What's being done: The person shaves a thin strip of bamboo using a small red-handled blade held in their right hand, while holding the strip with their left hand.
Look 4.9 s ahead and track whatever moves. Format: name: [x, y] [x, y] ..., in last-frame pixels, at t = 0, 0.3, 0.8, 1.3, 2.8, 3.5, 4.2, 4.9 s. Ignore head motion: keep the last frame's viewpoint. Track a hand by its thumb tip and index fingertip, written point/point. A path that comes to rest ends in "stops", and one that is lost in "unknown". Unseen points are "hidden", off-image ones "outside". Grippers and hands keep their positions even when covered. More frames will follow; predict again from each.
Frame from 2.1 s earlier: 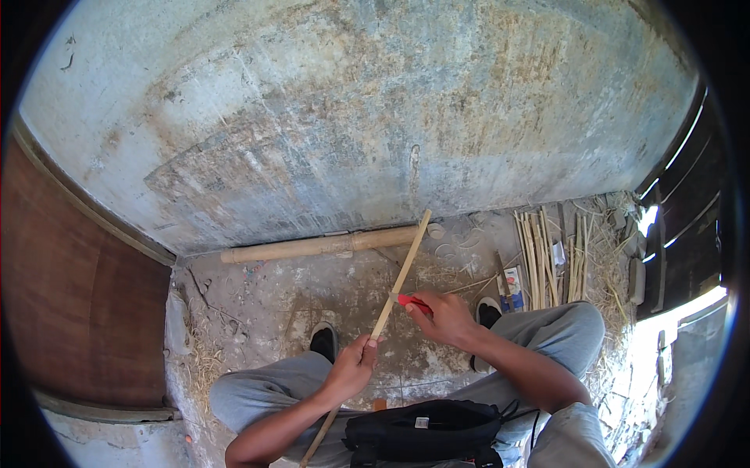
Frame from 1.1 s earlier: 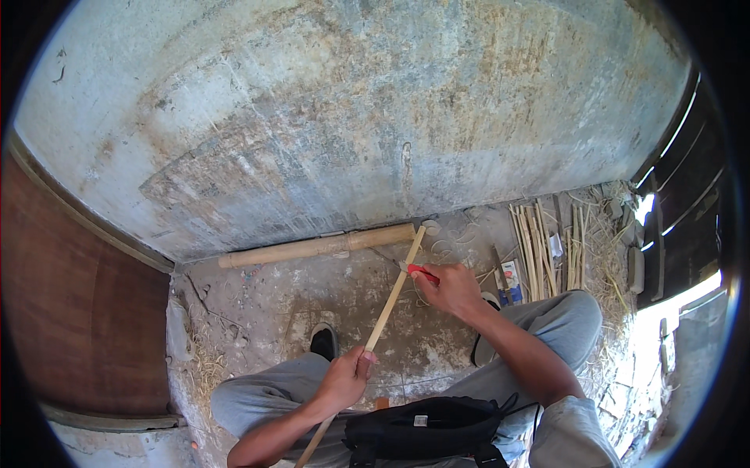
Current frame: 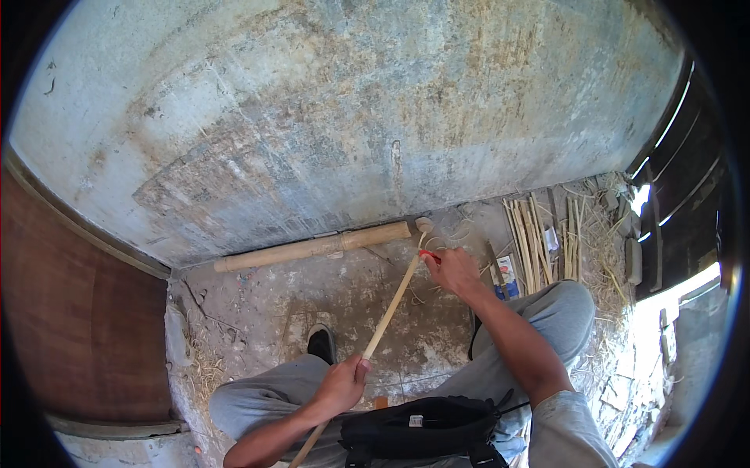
thin bamboo strip: [368, 353] [358, 348] [366, 344] [367, 344] [371, 353] [358, 340] [364, 339] [369, 347]
small red-handled knife: [429, 254] [428, 246] [411, 281] [409, 287] [442, 244] [396, 299] [396, 305] [411, 279]
left hand: [365, 363]/[364, 368] [357, 355]/[358, 363] [364, 344]/[375, 348] [364, 347]/[373, 353] [359, 369]/[362, 371] [356, 340]/[369, 343] [361, 338]/[376, 339] [365, 353]/[379, 357]
right hand: [431, 254]/[440, 258] [427, 246]/[435, 253] [410, 285]/[416, 284] [406, 293]/[411, 288] [440, 249]/[446, 251] [392, 302]/[393, 296] [394, 313]/[400, 307] [408, 283]/[412, 280]

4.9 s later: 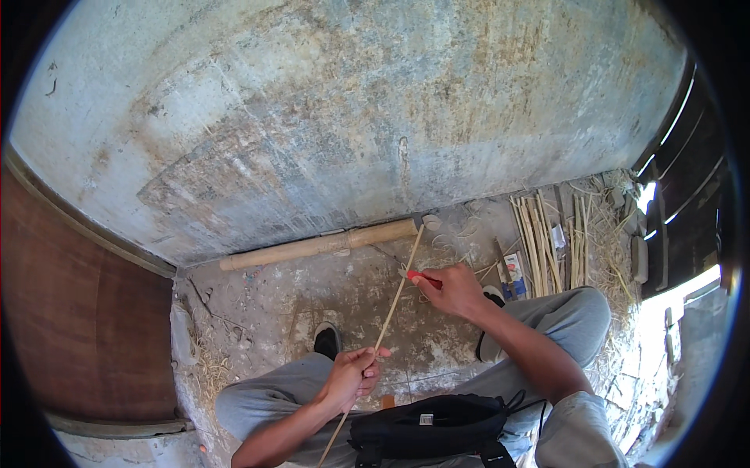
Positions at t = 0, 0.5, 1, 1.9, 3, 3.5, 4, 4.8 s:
small red-handled knife: [421, 277] [451, 237] [408, 306] [419, 281] [414, 299] [421, 283] [437, 260] [431, 256]
right hand: [417, 281]/[421, 278] [448, 240]/[453, 246] [404, 311]/[404, 303] [416, 286]/[421, 282] [411, 305]/[410, 297] [417, 286]/[421, 283] [435, 261]/[441, 263] [429, 257]/[435, 261]

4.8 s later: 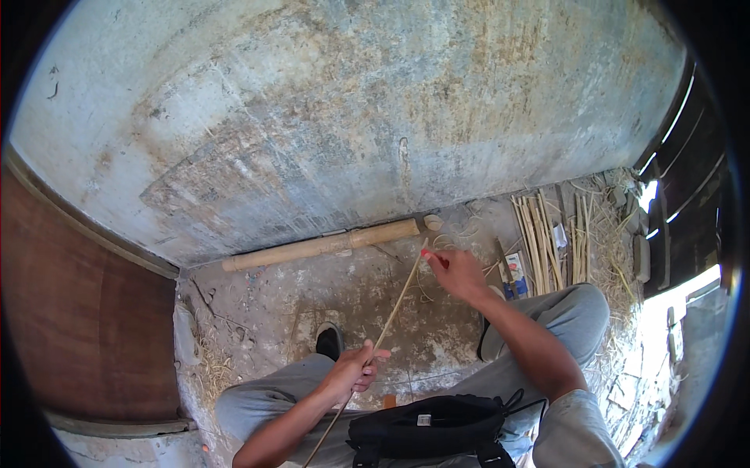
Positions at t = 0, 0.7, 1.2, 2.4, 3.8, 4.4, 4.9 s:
thin bamboo strip: [375, 350] [376, 339] [377, 340] [381, 346] [379, 339] [397, 324] [381, 318]
small red-handled knife: [431, 256] [414, 296] [407, 307] [425, 272] [399, 303] [425, 255] [405, 302]
left hand: [372, 349]/[387, 355] [374, 339]/[385, 340] [373, 342]/[386, 345] [375, 356]/[386, 360] [377, 337]/[389, 338] [391, 352]/[396, 359] [373, 333]/[387, 344]
right hand: [429, 257]/[435, 261] [411, 301]/[413, 294] [406, 315]/[409, 304] [421, 278]/[428, 276] [404, 298]/[399, 302] [427, 257]/[418, 270] [403, 309]/[407, 301]

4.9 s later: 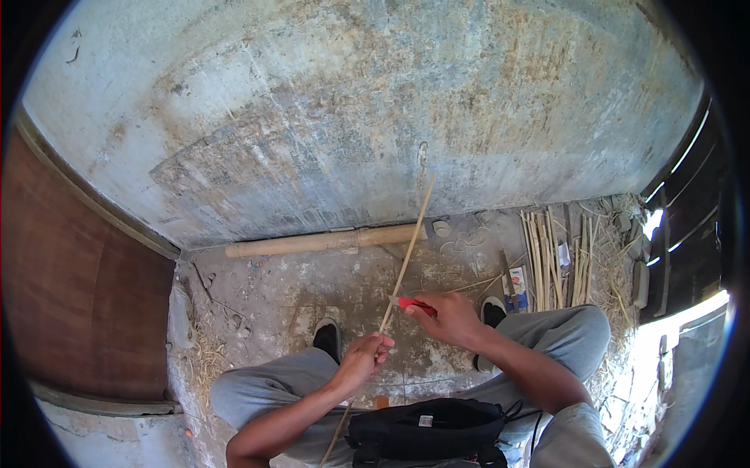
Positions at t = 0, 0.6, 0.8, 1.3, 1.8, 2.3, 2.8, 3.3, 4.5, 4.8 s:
thin bamboo strip: [387, 318] [390, 322] [390, 322] [397, 329] [380, 324] [406, 322] [417, 313] [436, 300] [412, 304] [411, 307]
small red-handled knife: [412, 304] [411, 310] [412, 310] [440, 273] [416, 296] [423, 284] [446, 252] [475, 238] [415, 323] [415, 331]
left hand: [377, 333]/[390, 345] [385, 339]/[387, 345] [385, 341]/[385, 346] [384, 358]/[383, 362] [377, 341]/[379, 341] [398, 352]/[390, 335] [392, 372]/[385, 365] [390, 361]/[390, 366] [381, 346]/[392, 357] [382, 348]/[393, 359]
right hand: [411, 311]/[415, 303] [409, 319]/[416, 314] [410, 319]/[417, 312] [437, 279]/[440, 276] [417, 297]/[418, 294] [426, 281]/[414, 290] [449, 253]/[437, 264] [479, 227]/[463, 237] [413, 332]/[417, 323] [413, 338]/[418, 331]

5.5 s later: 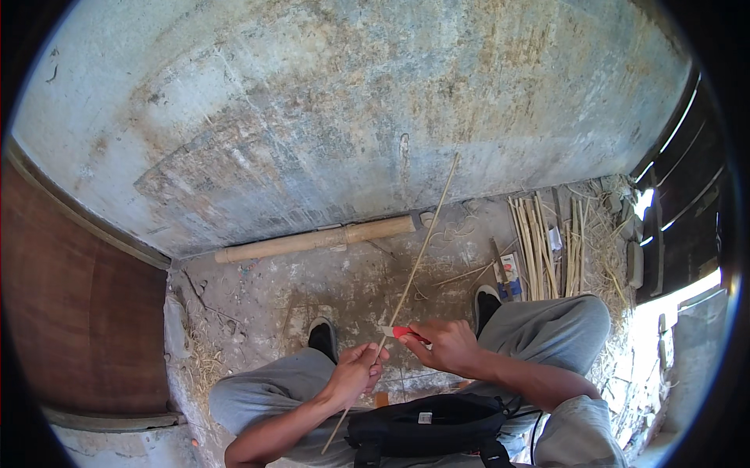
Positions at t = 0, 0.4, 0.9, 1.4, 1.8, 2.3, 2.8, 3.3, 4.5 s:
thin bamboo strip: [400, 304] [397, 305] [397, 309] [404, 309] [416, 294] [343, 130] [520, 159] [433, 254] [402, 285]
small red-handled knife: [407, 333] [410, 311] [426, 278] [456, 239] [438, 269] [456, 238] [484, 227] [458, 251] [415, 287]
left hand: [375, 344]/[385, 358] [373, 347]/[382, 359] [372, 351]/[380, 363] [373, 352]/[384, 365] [370, 360]/[369, 357] [321, 314]/[308, 287] [400, 300]/[391, 275] [375, 346]/[373, 336] [374, 315]/[387, 330]
right hand: [406, 341]/[415, 332] [410, 318]/[418, 311] [425, 281]/[430, 278] [454, 242]/[453, 248] [437, 279]/[435, 258] [445, 242]/[448, 237] [452, 223]/[453, 231] [432, 249]/[435, 265] [407, 294]/[407, 289]

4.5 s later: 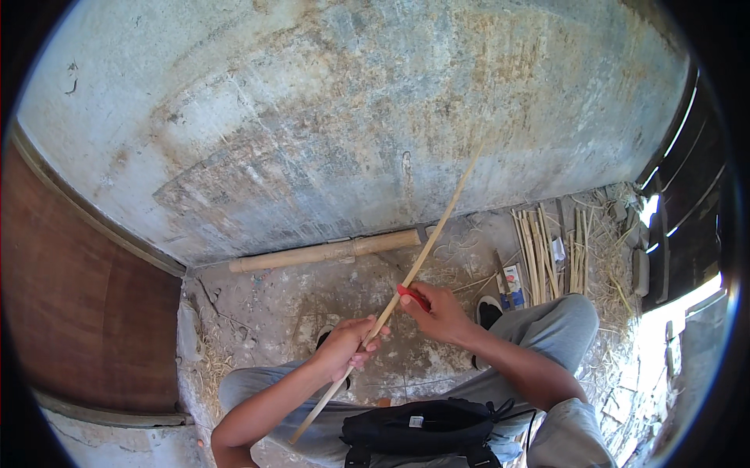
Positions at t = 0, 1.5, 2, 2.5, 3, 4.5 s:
thin bamboo strip: [400, 292] [391, 311] [405, 316] [390, 314] [388, 321] [396, 316]
small red-handled knife: [411, 295] [411, 298] [454, 254] [405, 312] [406, 317] [440, 262]
left hand: [373, 320]/[385, 334] [369, 344]/[375, 361] [368, 361]/[373, 378] [369, 346]/[379, 362] [371, 350]/[374, 366] [365, 366]/[364, 377]
right hand: [403, 300]/[404, 296] [409, 303]/[415, 299] [449, 257]/[454, 257] [406, 315]/[411, 312] [404, 325]/[413, 320] [438, 263]/[444, 265]

